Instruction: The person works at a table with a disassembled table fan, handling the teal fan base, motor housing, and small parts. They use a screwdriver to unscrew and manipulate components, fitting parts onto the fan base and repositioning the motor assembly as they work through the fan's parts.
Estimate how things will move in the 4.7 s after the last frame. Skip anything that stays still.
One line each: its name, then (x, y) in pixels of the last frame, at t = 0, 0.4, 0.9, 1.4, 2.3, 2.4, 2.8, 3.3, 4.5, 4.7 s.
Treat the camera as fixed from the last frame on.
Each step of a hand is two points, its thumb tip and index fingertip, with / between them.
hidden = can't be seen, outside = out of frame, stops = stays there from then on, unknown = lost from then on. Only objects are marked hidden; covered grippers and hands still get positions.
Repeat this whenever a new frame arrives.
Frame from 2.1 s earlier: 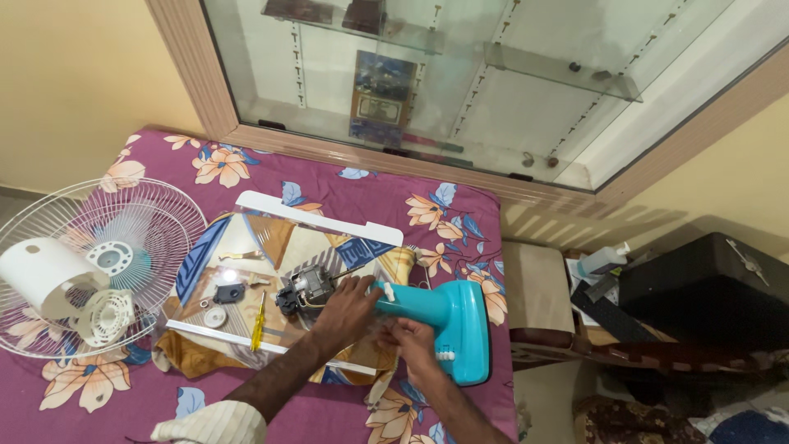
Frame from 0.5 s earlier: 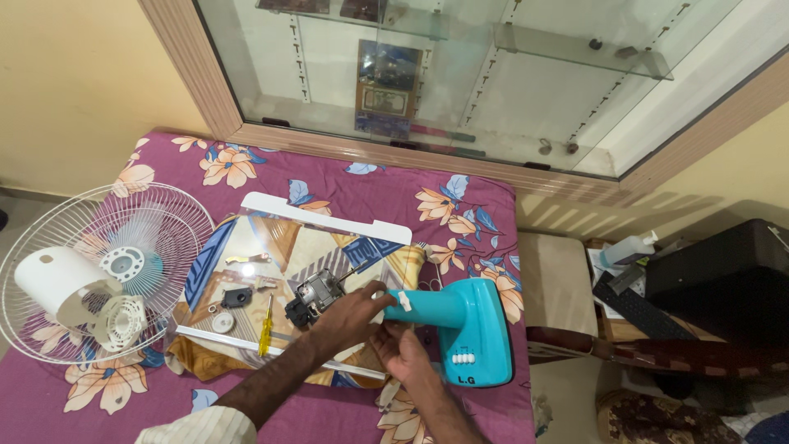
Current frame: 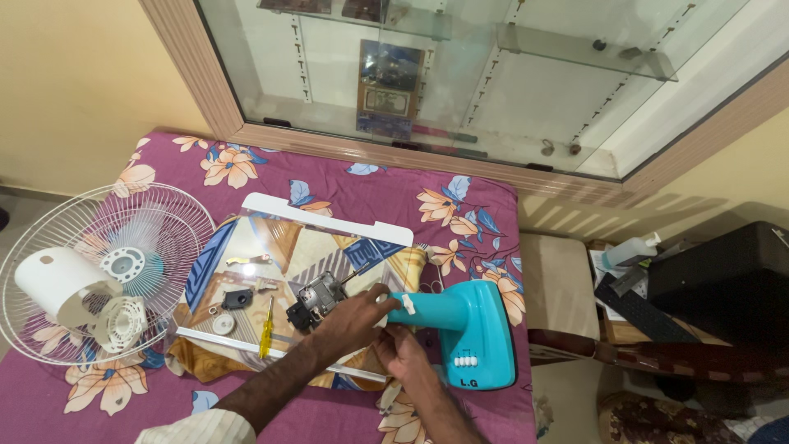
teal fan base: (466, 323) (465, 321) (467, 322) (466, 324) (467, 324) (467, 323) (463, 312) (461, 310) (447, 302) (449, 301)
left hand: (374, 326)/(397, 305) (372, 331)/(393, 307) (375, 332)/(398, 306) (374, 331)/(395, 307) (381, 328)/(390, 299) (386, 329)/(394, 301) (389, 310)/(384, 296) (388, 306)/(384, 304) (376, 306)/(379, 321) (375, 305)/(379, 321)
right hand: (386, 319)/(384, 312) (384, 324)/(382, 313) (387, 321)/(383, 312) (385, 325)/(384, 316) (406, 330)/(403, 322) (408, 332)/(404, 324) (410, 329)/(408, 324) (397, 325)/(398, 317) (391, 317)/(392, 303) (390, 317)/(393, 306)

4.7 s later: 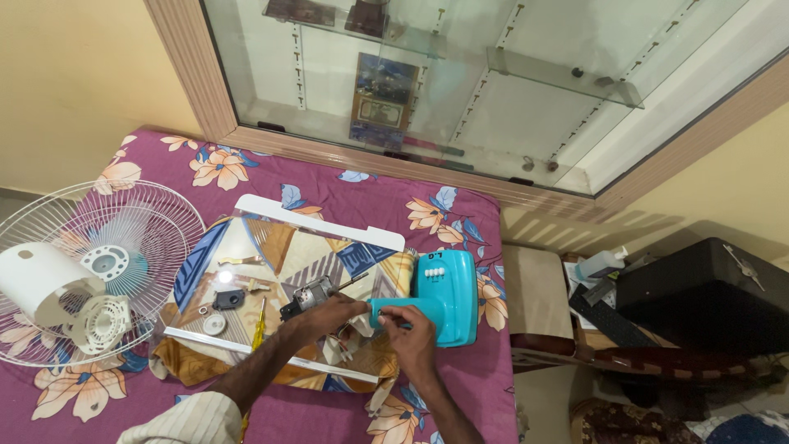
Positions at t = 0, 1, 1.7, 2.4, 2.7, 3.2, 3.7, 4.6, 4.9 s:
teal fan base: (438, 303) (438, 302) (437, 302) (438, 301) (437, 302) (437, 301) (440, 300) (453, 358) (454, 348)
left hand: (367, 306)/(369, 322) (371, 305)/(368, 323) (370, 306)/(371, 321) (367, 306)/(374, 317) (369, 306)/(368, 322) (368, 306)/(366, 323) (373, 313)/(364, 326) (371, 326)/(388, 312) (365, 321)/(392, 309)
right hand: (381, 318)/(384, 307) (382, 317)/(382, 306) (385, 323)/(390, 310) (399, 327)/(384, 308) (400, 332)/(385, 309) (400, 334)/(381, 313) (395, 336)/(384, 294) (411, 358)/(399, 322) (395, 346)/(401, 309)

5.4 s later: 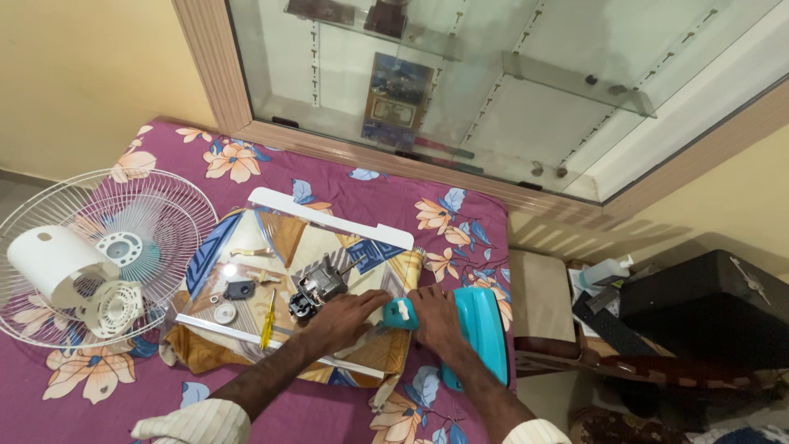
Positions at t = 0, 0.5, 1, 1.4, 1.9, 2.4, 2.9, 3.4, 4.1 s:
yellow-handled screwdriver: hidden hidden hidden (239, 426) (239, 426) (249, 402) (313, 378) (431, 341) (431, 304)
left hand: (370, 331)/(390, 297) (354, 326)/(379, 302) (323, 348)/(339, 326) (277, 336)/(261, 325) (285, 352)/(269, 367) (260, 405)/(255, 397) (331, 370)/(325, 371) (383, 329)/(374, 341) (381, 305)/(380, 304)
right hand: (421, 323)/(410, 297) (435, 334)/(417, 295) (418, 345)/(413, 318) (353, 363)/(341, 344) (326, 392)/(314, 372) (287, 409)/(276, 396) (316, 385)/(321, 363) (425, 342)/(427, 331) (421, 309)/(421, 299)

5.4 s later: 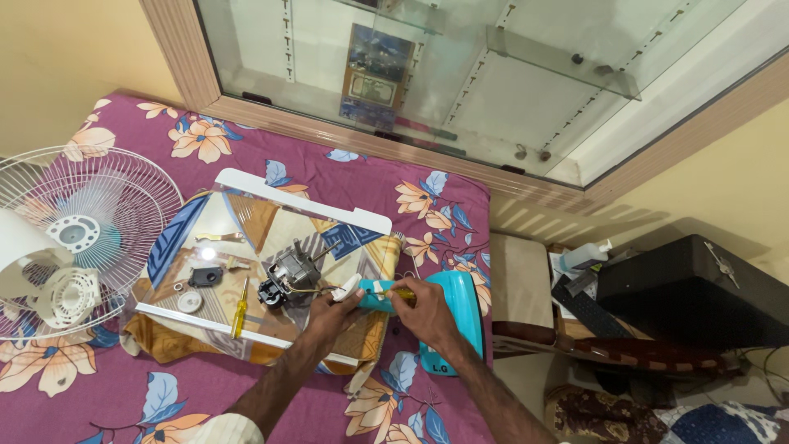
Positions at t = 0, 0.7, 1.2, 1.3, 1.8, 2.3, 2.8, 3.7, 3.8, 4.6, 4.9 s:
right hand: (390, 295)/(392, 289) (380, 293)/(389, 278) (378, 283)/(398, 273) (384, 286)/(396, 275) (389, 290)/(398, 277) (382, 293)/(401, 287) (373, 287)/(397, 286) (383, 290)/(400, 280) (380, 295)/(401, 287) (392, 297)/(386, 277) (372, 286)/(380, 280)

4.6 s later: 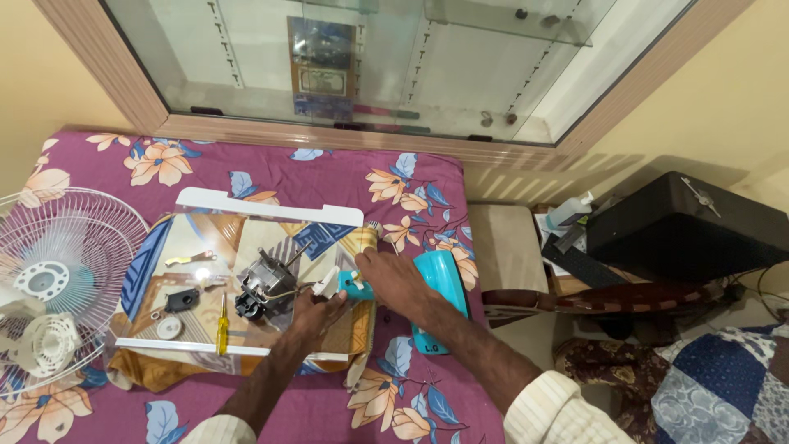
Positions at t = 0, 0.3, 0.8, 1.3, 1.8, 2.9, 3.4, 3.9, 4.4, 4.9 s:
teal fan base: (433, 297) (432, 298) (435, 296) (434, 298) (436, 297) (435, 297) (431, 296) (426, 317) (417, 329) (427, 309)
left hand: (343, 296)/(339, 287) (343, 296)/(336, 287) (344, 290)/(342, 286) (331, 278)/(350, 288) (330, 276)/(355, 285) (339, 276)/(350, 283) (338, 275)/(351, 282) (335, 263)/(353, 270) (331, 267)/(350, 271) (345, 282)/(350, 281)
right hand: (375, 284)/(366, 266) (354, 276)/(361, 269) (370, 287)/(370, 279) (353, 294)/(356, 275) (377, 292)/(362, 278) (369, 287)/(358, 285) (388, 316)/(385, 273) (374, 306)/(392, 282) (374, 314)/(379, 276) (389, 313)/(382, 267)

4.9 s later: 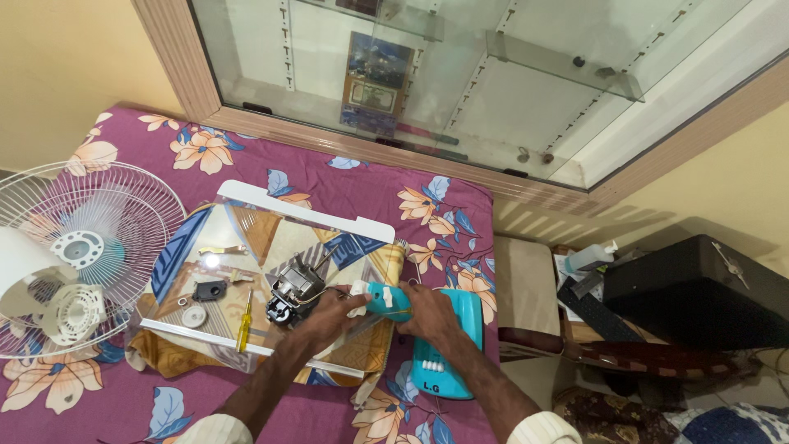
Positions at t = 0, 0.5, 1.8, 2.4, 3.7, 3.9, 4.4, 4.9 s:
yellow-handled screwdriver: (396, 312) (390, 319) (389, 300) (380, 294) hidden hidden hidden hidden
right hand: (403, 331)/(402, 284) (399, 334)/(395, 284) (387, 298)/(388, 292) (375, 295)/(390, 297) (378, 299)/(383, 289) (377, 300)/(389, 292) (377, 303)/(392, 290) (377, 302)/(393, 303)

